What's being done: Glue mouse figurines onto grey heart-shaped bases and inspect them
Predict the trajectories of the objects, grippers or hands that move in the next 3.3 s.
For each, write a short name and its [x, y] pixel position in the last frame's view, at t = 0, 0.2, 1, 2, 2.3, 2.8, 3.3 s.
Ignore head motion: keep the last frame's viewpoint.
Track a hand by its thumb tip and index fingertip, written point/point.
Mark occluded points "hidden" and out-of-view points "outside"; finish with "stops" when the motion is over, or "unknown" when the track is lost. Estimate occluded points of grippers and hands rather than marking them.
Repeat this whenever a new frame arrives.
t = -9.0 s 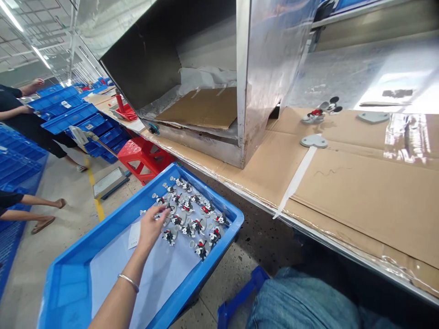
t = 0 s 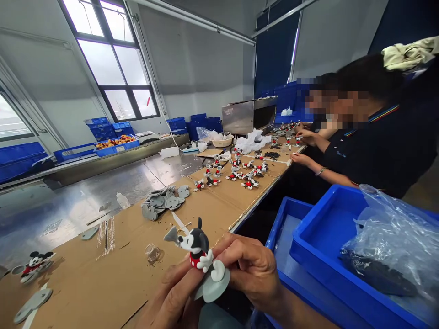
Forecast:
mouse figurine on grey heart-shaped base: [202, 259] [204, 257] [217, 271] [211, 254] [212, 256] [216, 255] [218, 261]
right hand: [215, 280]/[213, 272] [216, 278]/[219, 269] [217, 287]/[221, 270] [223, 272]/[217, 262] [226, 274]/[217, 265] [233, 271]/[226, 262] [237, 274]/[229, 272]

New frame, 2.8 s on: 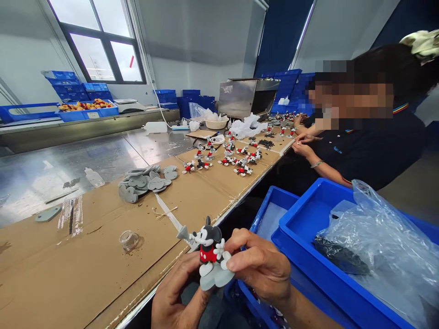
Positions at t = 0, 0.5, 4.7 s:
mouse figurine on grey heart-shaped base: [211, 254] [212, 260] [233, 270]
left hand: [213, 279]/[208, 257] [205, 286]/[203, 275] unknown
right hand: [233, 277]/[228, 270] [239, 281]/[231, 281] [233, 276]/[244, 281]

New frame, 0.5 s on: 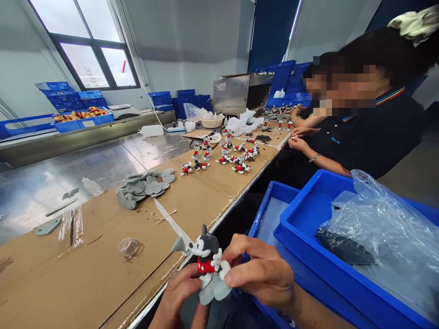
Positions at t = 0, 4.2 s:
mouse figurine on grey heart-shaped base: [209, 264] [230, 272]
right hand: [235, 284]/[225, 286] [230, 279]/[242, 282]

